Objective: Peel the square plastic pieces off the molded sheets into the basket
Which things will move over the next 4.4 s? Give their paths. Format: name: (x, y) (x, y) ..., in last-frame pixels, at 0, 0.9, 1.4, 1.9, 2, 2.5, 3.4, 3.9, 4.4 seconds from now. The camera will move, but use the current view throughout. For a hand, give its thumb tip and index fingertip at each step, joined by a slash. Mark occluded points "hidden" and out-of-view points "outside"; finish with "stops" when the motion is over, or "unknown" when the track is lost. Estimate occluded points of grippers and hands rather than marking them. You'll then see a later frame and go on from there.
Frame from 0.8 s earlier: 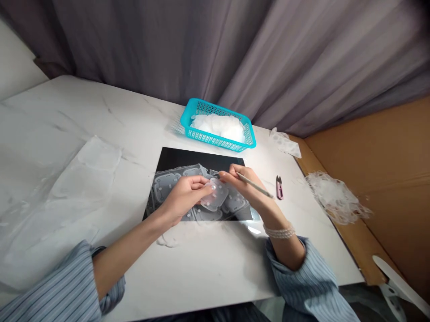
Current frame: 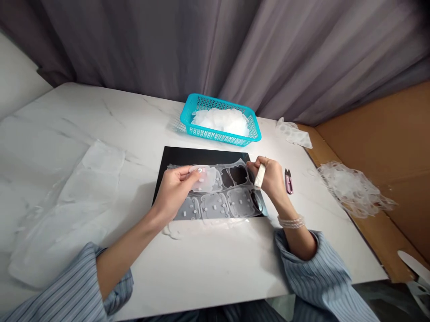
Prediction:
craft knife with white wrapped handle: (260, 175) (275, 194) (234, 218) (277, 189) (277, 188) (279, 185) (270, 184) (251, 161) (258, 179)
translucent molded plastic sheet: (210, 193) (204, 199) (204, 199) (204, 199) (204, 199) (204, 199) (205, 197) (201, 187) (196, 184)
square translucent plastic piece: (204, 179) (209, 183) (206, 185) (218, 177) (219, 178) (219, 176) hidden hidden hidden
square translucent plastic piece: (240, 202) (240, 202) (240, 202) (240, 202) (240, 202) (240, 202) (240, 202) (240, 202) (219, 176)
left hand: (206, 170)/(208, 170) (208, 172)/(214, 164) (200, 168)/(209, 161) (209, 175)/(210, 179) (209, 175)/(210, 179) (206, 173)/(209, 177) (188, 170)/(191, 164) (177, 163)/(178, 160) (217, 203)/(226, 186)
right hand: (248, 162)/(260, 171) (228, 179)/(248, 182) (215, 199)/(227, 210) (233, 173)/(253, 183) (233, 174)/(252, 183) (235, 172)/(254, 181) (253, 176)/(269, 180) (246, 152)/(255, 155) (231, 177)/(227, 178)

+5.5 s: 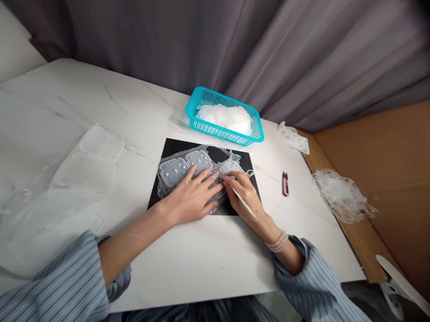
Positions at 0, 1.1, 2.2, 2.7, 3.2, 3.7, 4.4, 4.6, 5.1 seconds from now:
craft knife with white wrapped handle: (241, 199) (319, 174) (272, 190) (273, 191) (271, 205) (261, 206) (274, 189) (277, 194) (305, 223)
translucent molded plastic sheet: (200, 179) (204, 175) (207, 179) (207, 179) (207, 179) (207, 179) (213, 176) (216, 175) (221, 175)
square translucent plastic piece: (230, 171) (267, 170) (206, 172) (216, 182) (223, 180) (215, 183) (215, 190) (218, 189) (222, 189)
left hand: (217, 199)/(224, 183) (221, 198)/(228, 186) (212, 162)/(210, 163) (218, 166)/(217, 168) (224, 171)/(227, 167) (227, 178)/(218, 169) (234, 200)/(224, 189) (237, 199)/(227, 191) (242, 197)/(226, 185)
right hand: (226, 182)/(219, 177) (296, 164)/(291, 160) (245, 169)/(261, 180) (235, 179)/(252, 183) (237, 175)/(257, 186) (229, 183)/(249, 188) (249, 174)/(265, 180) (257, 176)/(272, 184) (242, 196)/(269, 205)

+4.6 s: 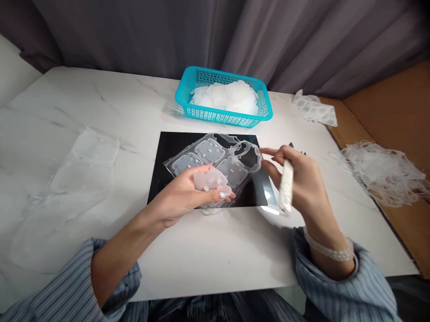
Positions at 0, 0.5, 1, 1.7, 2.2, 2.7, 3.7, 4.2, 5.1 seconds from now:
craft knife with white wrapped handle: (287, 182) (319, 223) (317, 215) (312, 200) (370, 189) outside (258, 184) (250, 192) (239, 222)
translucent molded plastic sheet: (214, 166) (216, 166) (216, 166) (216, 166) (216, 166) (213, 168) (199, 169) stops
square translucent plastic piece: (212, 182) (215, 183) (216, 183) (228, 201) (295, 158) hidden hidden hidden hidden
square translucent plastic piece: (233, 172) (233, 172) (233, 172) (233, 172) (233, 172) (233, 172) (210, 173) (207, 175) (214, 173)
left hand: (233, 192)/(223, 184) (237, 191)/(219, 178) (236, 184)/(232, 175) (235, 186)/(238, 188) unknown
right hand: (262, 163)/(280, 171) (235, 190)/(273, 198) (241, 181)/(278, 189) (252, 190)/(299, 200) (333, 147)/(359, 163) (418, 149)/(393, 158) (224, 181)/(218, 177) (219, 185)/(211, 185) (217, 195)/(206, 186)

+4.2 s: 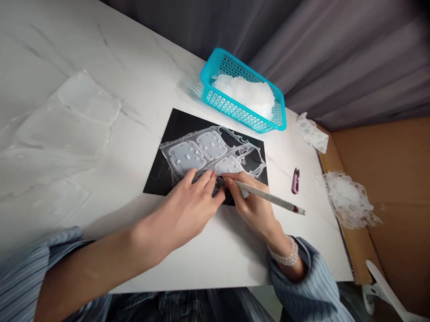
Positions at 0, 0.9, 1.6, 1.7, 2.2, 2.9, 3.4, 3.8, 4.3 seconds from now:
craft knife with white wrapped handle: (263, 195) (242, 222) (354, 196) (355, 196) (308, 217) (276, 225) (354, 255) (350, 249) (355, 242)
translucent molded plastic sheet: (210, 163) (209, 160) (215, 166) (216, 167) (225, 163) stops
square translucent plastic piece: (228, 168) (230, 168) (292, 176) (284, 174) (220, 189) (220, 192) (230, 191) (232, 194) (235, 189)
left hand: (210, 203)/(220, 189) (214, 199)/(215, 183) (214, 198)/(222, 183) (225, 198)/(225, 186) (248, 190)/(246, 189) (250, 199)/(244, 211) (269, 199)/(276, 195) (272, 192)/(283, 176) (256, 185)/(257, 182)
right hand: (230, 182)/(221, 179) (223, 191)/(212, 179) (327, 177)/(325, 174) (325, 178)/(325, 171) (272, 181)/(276, 193) (248, 189)/(264, 204) (279, 185)/(310, 214) (269, 201)/(310, 225) (276, 189)/(309, 207)

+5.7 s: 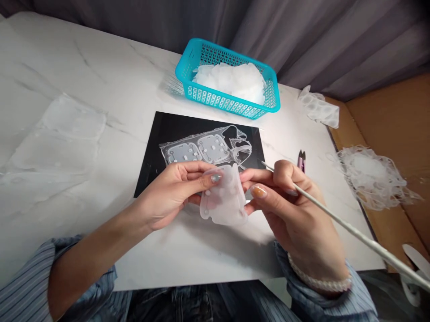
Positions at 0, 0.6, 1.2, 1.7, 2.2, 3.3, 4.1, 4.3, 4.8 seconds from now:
craft knife with white wrapped handle: (343, 224) (339, 214) (329, 138) (329, 91) (229, 159) (217, 187) (203, 195) (275, 143) (344, 195)
translucent molded plastic sheet: (205, 157) (205, 157) (205, 157) (204, 165) (195, 169) stops
square translucent plastic piece: (223, 194) (225, 191) (257, 120) hidden hidden hidden hidden hidden hidden
square translucent plastic piece: (213, 148) (213, 148) (213, 148) (213, 148) (201, 149) (202, 149) (203, 149) (223, 143) (210, 156)
left hand: (224, 174)/(226, 177) (222, 172)/(223, 174) (194, 149)/(203, 148) (203, 180)/(208, 173) (193, 183)/(194, 164) (178, 189)/(187, 170) (181, 189)/(189, 167) (180, 185)/(191, 166) (189, 139)/(208, 167)
right hand: (250, 185)/(286, 198) (251, 178)/(286, 193) (277, 112)/(302, 126) (296, 74)/(272, 91) (201, 154)/(193, 151) (195, 172)/(183, 165) (194, 164)/(185, 154) (245, 137)/(236, 133) (254, 159)/(234, 152)

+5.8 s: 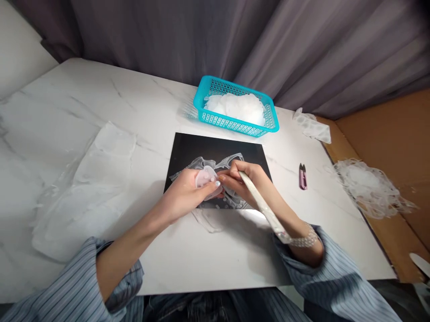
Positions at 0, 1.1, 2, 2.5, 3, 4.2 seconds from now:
craft knife with white wrapped handle: (262, 205) (313, 233) (297, 224) (315, 212) (315, 210) (265, 140)
translucent molded plastic sheet: (214, 183) (214, 183) (214, 183) (214, 183) (214, 183) (221, 190)
square translucent plastic piece: (206, 179) (210, 177) (219, 169) (225, 171) (229, 171) hidden
left hand: (223, 181)/(223, 184) (222, 168)/(230, 154) (207, 169)/(217, 156) (206, 177)/(225, 161) (209, 177)/(223, 162) (200, 171)/(200, 164)
right hand: (220, 178)/(243, 181) (234, 175)/(265, 191) (246, 178)/(279, 193) (261, 179)/(285, 202) (264, 183)/(288, 204) (250, 129)/(263, 135)

